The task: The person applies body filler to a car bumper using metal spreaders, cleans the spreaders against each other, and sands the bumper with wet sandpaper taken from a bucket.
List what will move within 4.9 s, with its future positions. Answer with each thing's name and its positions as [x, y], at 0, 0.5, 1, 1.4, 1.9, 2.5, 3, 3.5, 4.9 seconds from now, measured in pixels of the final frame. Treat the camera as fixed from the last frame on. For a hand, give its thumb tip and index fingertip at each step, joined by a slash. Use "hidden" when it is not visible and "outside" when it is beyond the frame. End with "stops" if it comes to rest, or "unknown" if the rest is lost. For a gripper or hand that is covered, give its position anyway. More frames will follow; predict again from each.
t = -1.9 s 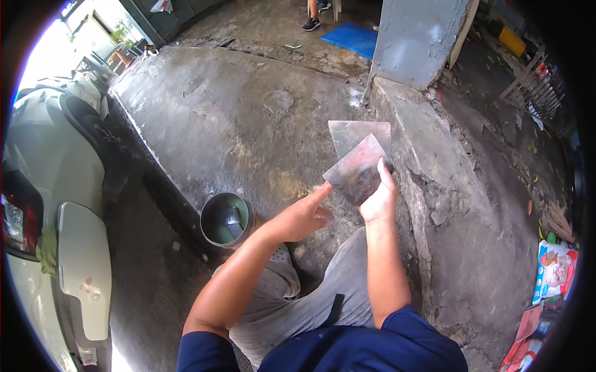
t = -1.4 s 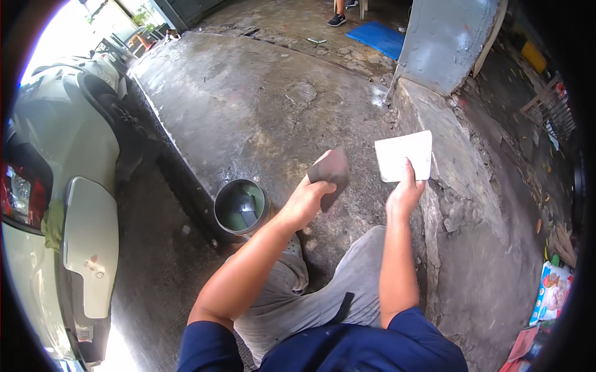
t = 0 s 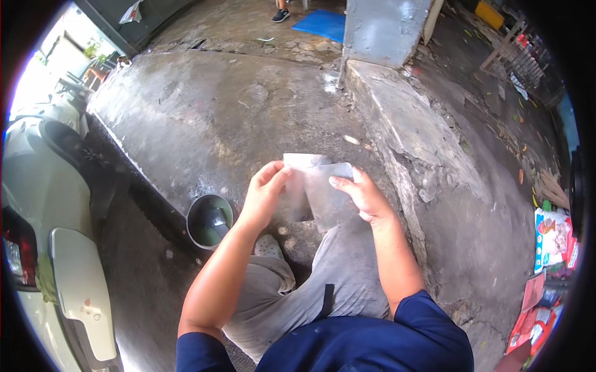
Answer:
metal spreader: [298, 184] [416, 149] hidden hidden hidden hidden hidden hidden hidden
metal spreader: [331, 194] [413, 163] [430, 146] [430, 146] hidden hidden hidden hidden hidden
round water bucket: [210, 222] [210, 222] [210, 222] [212, 224] [211, 223] [233, 255] [255, 275] [210, 317] [202, 339]
left hand: [286, 167]/[291, 167] [300, 215]/[300, 211] [292, 255]/[293, 253] [281, 268]/[281, 263] [272, 288]/[270, 286] [206, 268]/[199, 263] [241, 260]/[240, 252] [194, 317]/[191, 312] [221, 317]/[223, 315]
right hand: [333, 176]/[329, 168] [426, 157]/[422, 154] [283, 162]/[281, 154] [231, 250]/[228, 238] [221, 253]/[220, 243] [244, 281]/[244, 272] [262, 310]/[262, 301] [236, 337]/[232, 332] [214, 330]/[211, 328]

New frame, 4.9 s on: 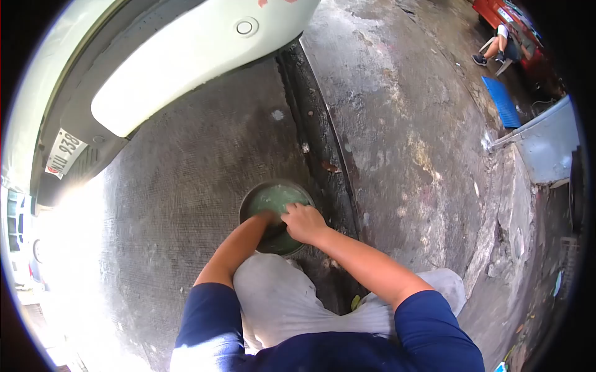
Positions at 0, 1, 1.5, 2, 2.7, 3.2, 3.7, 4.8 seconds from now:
dark sandpaper sheet with olive backing: hidden [276, 211] [273, 206] [261, 217] [270, 194] [263, 194] [262, 194] [268, 191]
left hand: [278, 215]/[278, 215] [262, 218]/[263, 207] [251, 207]/[256, 203] [237, 210]/[242, 206] [266, 215]/[261, 199] [256, 202]/[264, 197] [240, 197]/[248, 194] [240, 185]/[260, 184]
right hand: [291, 224]/[289, 219] [281, 206]/[283, 193] [291, 203]/[288, 196] [289, 227]/[287, 218] [279, 187]/[278, 186] [284, 186]/[281, 175] [287, 192]/[286, 188] [287, 190]/[287, 173]

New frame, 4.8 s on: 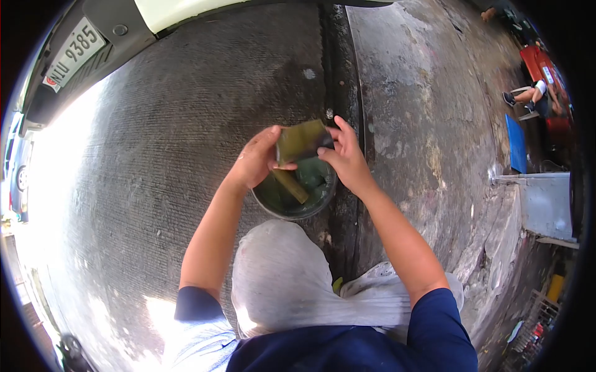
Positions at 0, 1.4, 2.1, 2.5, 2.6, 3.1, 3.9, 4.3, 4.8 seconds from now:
dark sandpaper sheet with olive backing: [303, 141] [346, 161] [347, 149] [337, 128] [342, 126] [351, 127] [335, 141] [324, 150] [316, 151]
left hand: [276, 125]/[294, 131] [291, 182]/[291, 183] [277, 174]/[275, 173] [291, 168]/[286, 162] [287, 171]/[282, 164] [280, 175]/[279, 162] [289, 154]/[288, 155] [284, 168]/[281, 167] [280, 154]/[277, 148]
right hand: [325, 146]/[329, 129] [360, 166]/[364, 163] [359, 153]/[363, 149] [350, 133]/[353, 127] [354, 130]/[357, 122] [361, 130]/[361, 118] [347, 142]/[346, 132] [334, 150]/[332, 138] [319, 162]/[316, 148]

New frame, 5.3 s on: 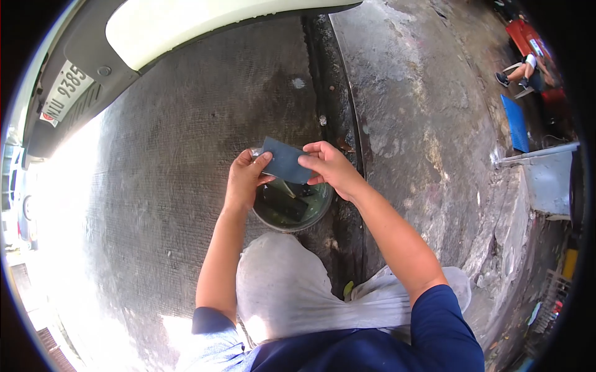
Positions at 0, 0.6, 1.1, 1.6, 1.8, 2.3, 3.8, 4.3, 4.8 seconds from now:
dark sandpaper sheet with olive backing: [286, 161] [278, 144] [305, 139] [311, 147] [304, 186] hidden outside outside outside
left hand: [266, 153]/[268, 154] [248, 125]/[259, 124] [271, 112]/[280, 115] [292, 150]/[290, 145] [256, 183]/[249, 178] unknown
right hand: [302, 161]/[303, 153] [314, 164]/[312, 159] [325, 159]/[342, 115] [330, 147]/[319, 140] [308, 179]/[297, 177] [281, 188]/[284, 179] [104, 34]/outside outside outside

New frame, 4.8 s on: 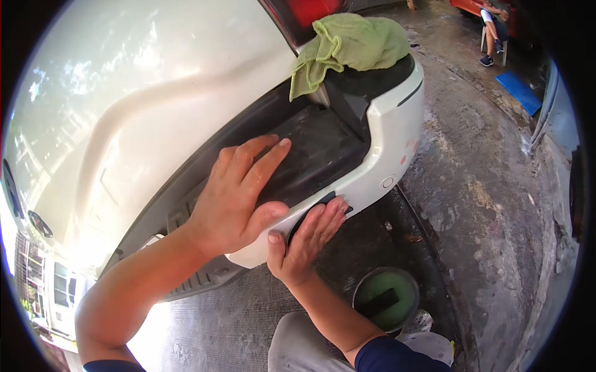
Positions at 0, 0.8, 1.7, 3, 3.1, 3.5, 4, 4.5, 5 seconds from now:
dark sandpaper sheet with olive backing: [326, 204] [328, 203] [339, 201] [279, 238] [336, 203] [343, 194] [339, 223] [309, 240] [378, 206]
left hand: [290, 213]/[283, 143] [290, 213]/[283, 145] [274, 198]/[278, 145] [271, 196]/[271, 140] [274, 197]/[274, 141] [275, 197]/[274, 142] [281, 200]/[277, 137] stops
right hand: [270, 235]/[320, 203] [269, 236]/[318, 203] [261, 241]/[305, 213] [245, 255]/[270, 226] [272, 232]/[313, 199] [285, 227]/[332, 191] [281, 245]/[328, 221] [282, 251]/[325, 227] [336, 219]/[378, 199]

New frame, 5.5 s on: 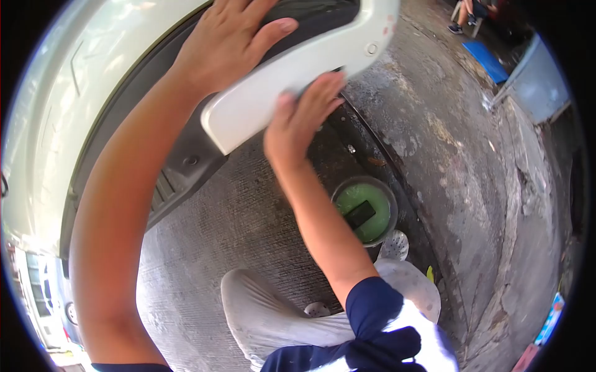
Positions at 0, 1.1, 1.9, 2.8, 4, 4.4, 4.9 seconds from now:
dark sandpaper sheet with olive backing: [328, 78] [277, 77] [269, 80] [220, 131] [284, 83] [355, 132] [281, 112]
left hand: [290, 23]/outside [282, 20]/outside [286, 22]/outside [283, 20]/outside [277, 14]/outside [281, 15]/outside [286, 16]/outside
right hand: [272, 103]/[317, 76] [213, 125]/[253, 78] [220, 120]/[259, 78] [189, 188]/[201, 144] [220, 120]/[269, 85] [361, 132]/[372, 111] [251, 124]/[301, 105]

